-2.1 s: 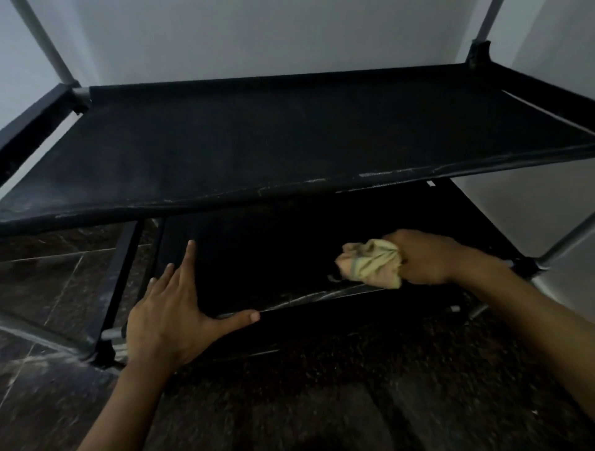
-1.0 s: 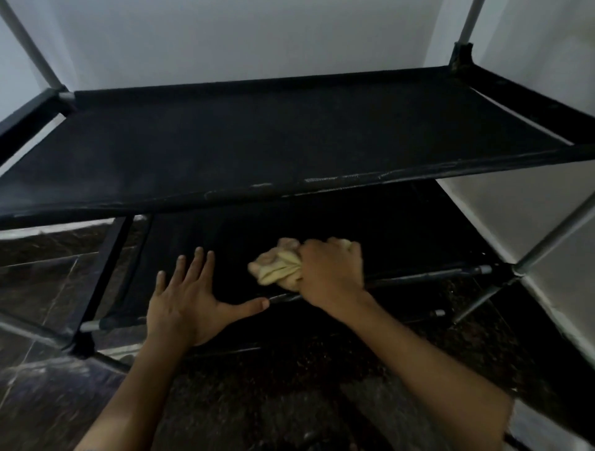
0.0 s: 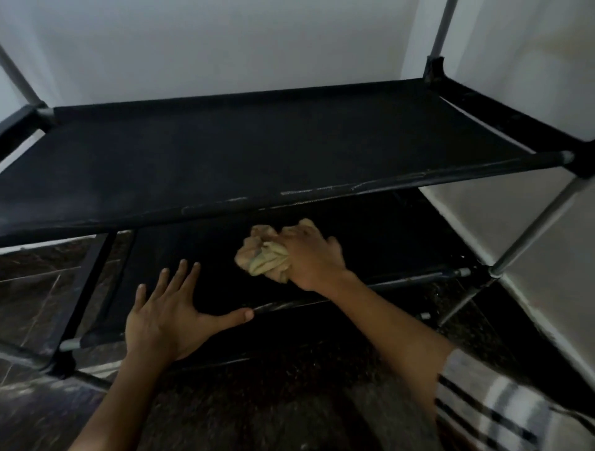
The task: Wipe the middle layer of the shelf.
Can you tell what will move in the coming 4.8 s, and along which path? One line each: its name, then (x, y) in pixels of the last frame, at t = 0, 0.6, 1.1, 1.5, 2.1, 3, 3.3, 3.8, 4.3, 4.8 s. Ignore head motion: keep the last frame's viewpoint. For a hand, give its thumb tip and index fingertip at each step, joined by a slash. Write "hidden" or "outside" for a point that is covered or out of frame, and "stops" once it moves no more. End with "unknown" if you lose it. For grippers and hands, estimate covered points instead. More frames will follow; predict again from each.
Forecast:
yellow and peach cleaning cloth: (270, 253) (323, 245) (324, 247) (346, 239) (344, 199) (371, 227) (297, 256) (312, 249) (291, 387) (211, 374)
left hand: (248, 310)/(197, 253) (247, 310)/(197, 255) (334, 297)/(278, 248) (335, 293)/(280, 245) (336, 294)/(276, 243) (351, 286)/(275, 240) (351, 288)/(282, 234) (280, 290)/(240, 234) (173, 421)/(148, 371) (181, 418)/(170, 365)
right hand: (276, 266)/(272, 238) (330, 253)/(336, 239) (331, 273)/(325, 228) (347, 250)/(352, 232) (361, 198)/(359, 188) (377, 236)/(389, 225) (304, 264)/(306, 249) (321, 262)/(300, 236) (295, 392)/(279, 378) (219, 387)/(202, 354)

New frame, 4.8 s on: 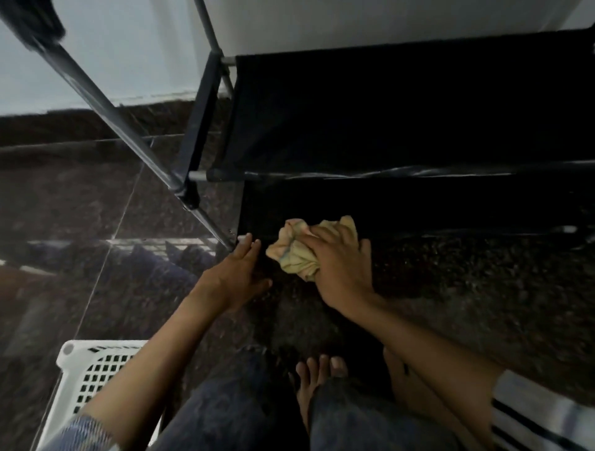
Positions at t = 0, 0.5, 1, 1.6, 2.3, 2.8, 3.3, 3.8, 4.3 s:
yellow and peach cleaning cloth: (302, 247) (280, 220) (288, 219) (288, 223) (310, 221) (371, 222) (266, 219) (262, 220) (422, 202)
left hand: (269, 279)/(258, 235) (260, 265)/(264, 227) (266, 264)/(271, 223) (260, 269)/(264, 227) (267, 288)/(262, 231) (266, 298)/(260, 231) (267, 307)/(263, 235) (267, 307)/(264, 236) (270, 295)/(259, 231)
right hand: (309, 260)/(294, 227) (282, 227)/(293, 211) (285, 224)/(297, 210) (293, 232)/(297, 211) (309, 233)/(314, 210) (372, 232)/(380, 211) (263, 226)/(274, 209) (267, 228)/(267, 204) (425, 212)/(442, 202)

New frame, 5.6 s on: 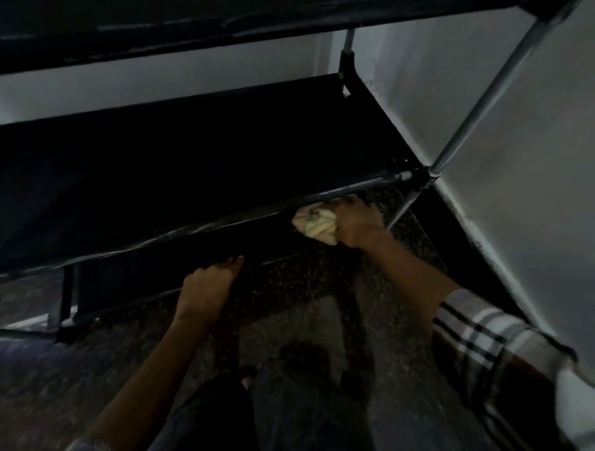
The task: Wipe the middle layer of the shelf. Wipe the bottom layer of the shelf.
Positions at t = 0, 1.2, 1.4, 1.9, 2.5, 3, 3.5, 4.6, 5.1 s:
yellow and peach cleaning cloth: (318, 222) (264, 239) (334, 214) (271, 238) (263, 245) (356, 282) hidden hidden hidden
left hand: (232, 274)/(244, 244) (246, 272)/(251, 249) (244, 264)/(251, 241) (250, 265)/(253, 251) (254, 265)/(247, 259) (223, 313)/(228, 266) unknown
right hand: (327, 226)/(322, 202) (269, 249)/(271, 223) (341, 222)/(345, 199) (277, 245)/(276, 220) (268, 257)/(260, 228) (343, 292)/(330, 256) unknown

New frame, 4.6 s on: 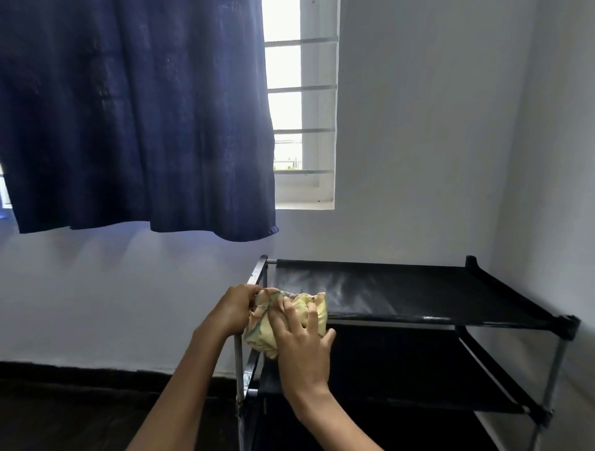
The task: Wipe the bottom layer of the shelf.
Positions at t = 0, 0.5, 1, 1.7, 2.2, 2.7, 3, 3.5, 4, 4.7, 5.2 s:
yellow and peach cleaning cloth: (281, 321) (324, 340) (286, 328) (295, 335) (288, 323) (286, 317) (316, 325) (325, 326) (361, 327) (350, 332) (343, 325)
left hand: (263, 308)/(269, 301) (254, 312)/(264, 298) (252, 314)/(261, 300) (254, 315)/(262, 303) (254, 312)/(261, 303) (254, 315)/(262, 305) (256, 314)/(264, 303) (251, 314)/(262, 300) (250, 315)/(262, 300) (248, 316)/(262, 290) (313, 314)/(320, 324)
right hand: (275, 375)/(273, 325) (335, 371)/(326, 342) (289, 364)/(285, 331) (292, 376)/(283, 336) (286, 337)/(284, 304) (290, 331)/(288, 299) (305, 339)/(306, 291) (317, 344)/(321, 299) (350, 339)/(360, 298) (342, 349)/(355, 304) (339, 338)/(350, 297)

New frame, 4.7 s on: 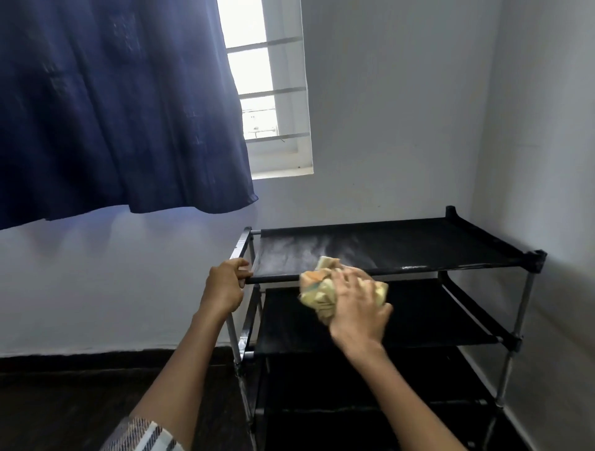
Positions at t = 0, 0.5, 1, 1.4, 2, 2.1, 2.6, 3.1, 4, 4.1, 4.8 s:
yellow and peach cleaning cloth: (333, 289) (326, 284) (312, 283) (337, 273) (321, 292) (310, 300) (353, 282) (379, 271) (398, 276) (430, 269) (458, 253)
left hand: (233, 285)/(245, 260) (297, 277)/(304, 285) (295, 272)/(302, 284) (298, 277)/(303, 274) (298, 277)/(304, 270) (296, 276)/(307, 274) (324, 270)/(329, 251) (321, 271)/(335, 261) (324, 276)/(338, 265) (324, 276)/(338, 264) (369, 267)/(370, 259)
right hand: (326, 305)/(336, 262) (323, 296)/(330, 256) (309, 296)/(314, 258) (327, 281)/(341, 263) (319, 305)/(324, 267) (304, 322)/(304, 276) (344, 302)/(352, 256) (380, 279)/(385, 247) (395, 285)/(402, 254) (425, 276)/(435, 253) (433, 269)/(483, 223)

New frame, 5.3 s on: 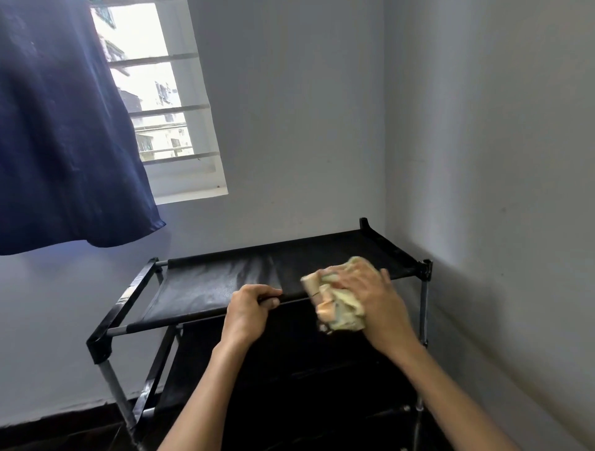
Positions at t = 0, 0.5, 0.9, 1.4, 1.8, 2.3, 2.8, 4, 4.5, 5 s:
yellow and peach cleaning cloth: (338, 297) (304, 310) (347, 296) (388, 292) (298, 316) (368, 291) (402, 285) (374, 285) (393, 288) (351, 290)
left hand: (275, 301)/(282, 293) (266, 305)/(282, 306) (263, 302)/(279, 292) (260, 303)/(280, 292) (272, 300)/(282, 306) (310, 294)/(320, 286) (307, 294)/(316, 283) (306, 295)/(314, 283) (307, 295)/(317, 283) (302, 298)/(317, 293)
right hand: (342, 293)/(331, 266) (299, 315)/(298, 278) (336, 300)/(333, 275) (378, 296)/(375, 267) (293, 323)/(289, 294) (359, 308)/(365, 273) (395, 287)/(394, 280) (367, 289)/(378, 276) (392, 296)/(406, 270) (350, 294)/(347, 276)

